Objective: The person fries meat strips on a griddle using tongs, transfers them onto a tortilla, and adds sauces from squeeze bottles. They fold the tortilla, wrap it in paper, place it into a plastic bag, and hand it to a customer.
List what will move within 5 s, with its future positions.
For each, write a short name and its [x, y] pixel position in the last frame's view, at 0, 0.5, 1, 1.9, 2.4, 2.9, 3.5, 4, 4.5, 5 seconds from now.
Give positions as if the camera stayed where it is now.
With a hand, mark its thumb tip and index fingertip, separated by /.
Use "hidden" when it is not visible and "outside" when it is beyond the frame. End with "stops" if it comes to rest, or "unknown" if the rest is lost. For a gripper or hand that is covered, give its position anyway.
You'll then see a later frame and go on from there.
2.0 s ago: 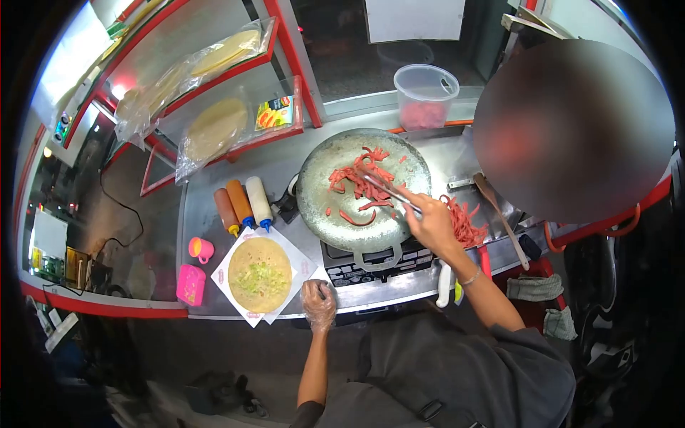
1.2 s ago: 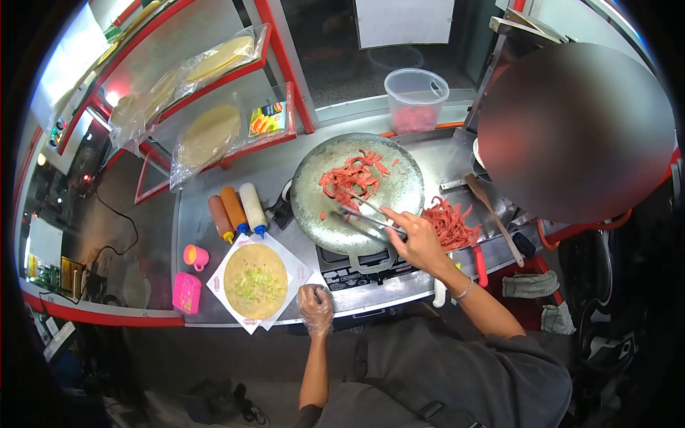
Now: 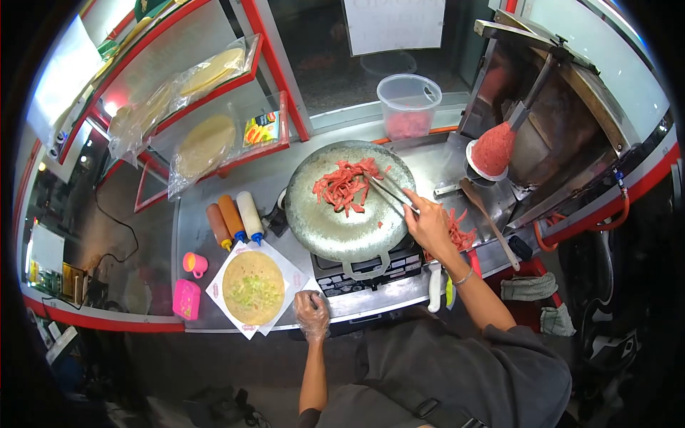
metal tongs: [391, 192] [354, 197] [390, 210] [402, 220] [381, 197] [350, 194] [433, 158] [437, 192] [427, 200] [420, 186]
portion of red meat strips: [345, 184] [341, 188] [352, 198] [357, 187] [345, 183] [343, 186] [413, 168] [415, 162] stops
right hand: [407, 206]/[405, 188] [372, 208]/[366, 191] [405, 221]/[396, 200] [421, 235]/[416, 213] [397, 214]/[390, 195] [373, 213]/[366, 193] [447, 176]/[447, 158] [452, 207]/[450, 189] [445, 218]/[443, 200] [437, 200]/[436, 184]

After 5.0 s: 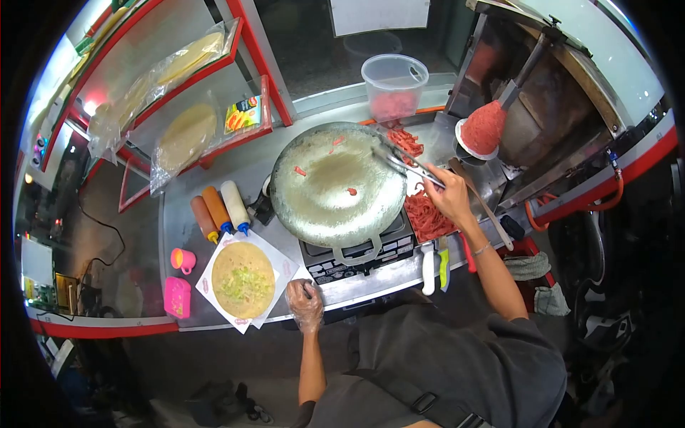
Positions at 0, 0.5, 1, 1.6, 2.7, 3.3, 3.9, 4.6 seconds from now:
metal tongs: [409, 166] [401, 178] [377, 148] [358, 157] [321, 181] [434, 151] [417, 147] [446, 160]
portion of red meat strips: [404, 142] [404, 142] [404, 142] [404, 142] [404, 142] [404, 142] [412, 140] [423, 140]
left hand: [307, 286]/[307, 285] [307, 286]/[307, 286] [307, 287]/[306, 286] [306, 287]/[306, 287] [308, 286]/[308, 286] [327, 337]/[325, 337] [370, 316]/[371, 317] [365, 336]/[366, 338]
right hand: [427, 180]/[426, 164] [417, 193]/[417, 179] [395, 162]/[395, 149] [375, 165]/[373, 157] [342, 187]/[340, 175] [445, 163]/[445, 157] [427, 158]/[424, 149] [449, 173]/[449, 161]

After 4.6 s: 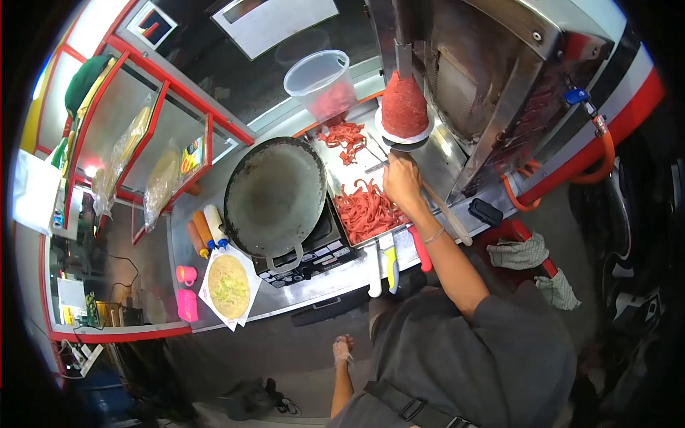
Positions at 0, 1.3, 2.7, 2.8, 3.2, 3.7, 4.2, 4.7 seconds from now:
metal tongs: [378, 151] [333, 151] [222, 304] [226, 308] [227, 297] [220, 298] [222, 301] [227, 306]
portion of red meat strips: [345, 137] [325, 141] [213, 301] [218, 308] [224, 299] stops
left hand: [347, 332]/[350, 333] [365, 337]/[368, 339] [225, 328]/[225, 324] [221, 319]/[214, 314] [222, 301]/[216, 297] [214, 309]/[208, 298] [219, 303]/[214, 297] [209, 304]/[205, 298]
right hand: [382, 165]/[383, 151] [341, 156]/[337, 160] [235, 307]/[232, 300] [237, 310]/[233, 303] [236, 299]/[233, 291] [227, 298]/[224, 291] [227, 308]/[226, 299] [235, 314]/[231, 303]

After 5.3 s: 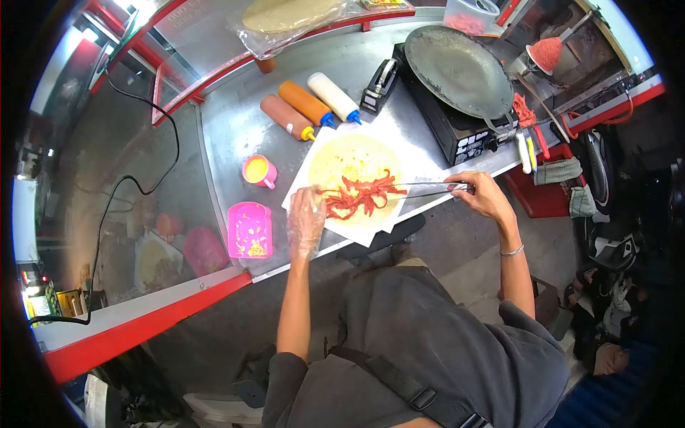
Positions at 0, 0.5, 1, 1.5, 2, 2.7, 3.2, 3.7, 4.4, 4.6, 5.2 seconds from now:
metal tongs: [428, 188] [420, 174] [446, 179] [430, 179] [425, 188] [531, 90] [519, 72] [522, 76] [449, 144] [395, 180] [396, 181]
left hand: [322, 201]/[318, 192] [343, 205]/[335, 190] [381, 208]/[380, 191] [352, 218]/[333, 192] [344, 221]/[331, 202] [352, 214]/[342, 208] [378, 287]/[372, 289] [406, 272]/[403, 273] [352, 224]/[345, 223] [357, 215]/[342, 204] [343, 191]/[336, 178]
right hand: [454, 194]/[448, 183] [439, 181]/[433, 168] [469, 183]/[466, 175] [452, 181]/[446, 170] [444, 192]/[437, 180] [536, 100]/[537, 95] [527, 86]/[526, 80] [533, 89]/[530, 84] [478, 149]/[469, 142] [425, 179]/[416, 171] [432, 181]/[424, 172]

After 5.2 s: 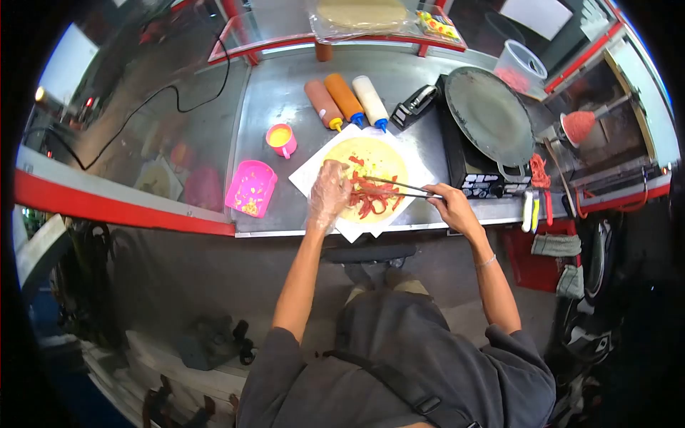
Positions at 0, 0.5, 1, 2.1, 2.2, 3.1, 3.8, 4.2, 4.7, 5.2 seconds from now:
metal tongs: [398, 189] [414, 198] [378, 187] [562, 178] [565, 181] [571, 185] [439, 186] [557, 167] [548, 170] [548, 170]
portion of red meat strips: [370, 196] [367, 194] [364, 197] [356, 195] [356, 195] [356, 195] [356, 195] [361, 194] [365, 194] [360, 196]
left hand: [348, 181]/[346, 168] [345, 169]/[343, 165] [340, 204]/[335, 190] [301, 251]/[305, 246] [295, 274]/[299, 271] [348, 286]/[350, 287] [352, 238]/[350, 237] [363, 212]/[357, 202] [344, 207]/[339, 194] [305, 241]/[307, 238]
right hand: [431, 200]/[426, 190] [443, 213]/[440, 201] [406, 195]/[401, 185] [563, 192]/[564, 192] [567, 195]/[569, 195] [579, 190]/[579, 193] [470, 200]/[466, 189] [559, 183]/[561, 181] [462, 141]/[463, 127] [315, 111]/[333, 93]

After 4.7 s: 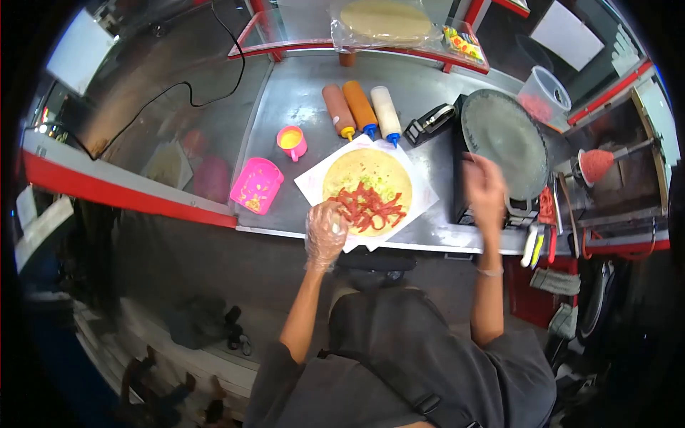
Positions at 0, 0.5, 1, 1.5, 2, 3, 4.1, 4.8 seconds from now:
portion of red meat strips: [367, 207] [362, 208] [362, 208] [362, 208] [362, 208] [357, 200] [358, 195] [354, 205]
red sauce squeeze bottle with yellow cap: [338, 110] [337, 107] [443, 197] [424, 183] [351, 142] [334, 101] stops
orange sauce squeeze bottle with blue cap: [360, 107] [360, 107] [360, 107] [360, 107] [360, 107] [449, 161] [440, 208] [429, 212]
left hand: [342, 218]/[339, 205] [301, 245]/[303, 243] [318, 206]/[322, 205] [305, 211]/[311, 212] [297, 223]/[304, 223] [334, 215]/[344, 218] [331, 215]/[338, 217] [340, 221]/[345, 222]
right hand: [468, 170]/[472, 155] [329, 116]/[350, 100] [422, 195]/[442, 181] [396, 194]/[417, 175] [334, 148]/[347, 144] [436, 163]/[448, 144] [429, 211]/[437, 191] [417, 217]/[433, 195]

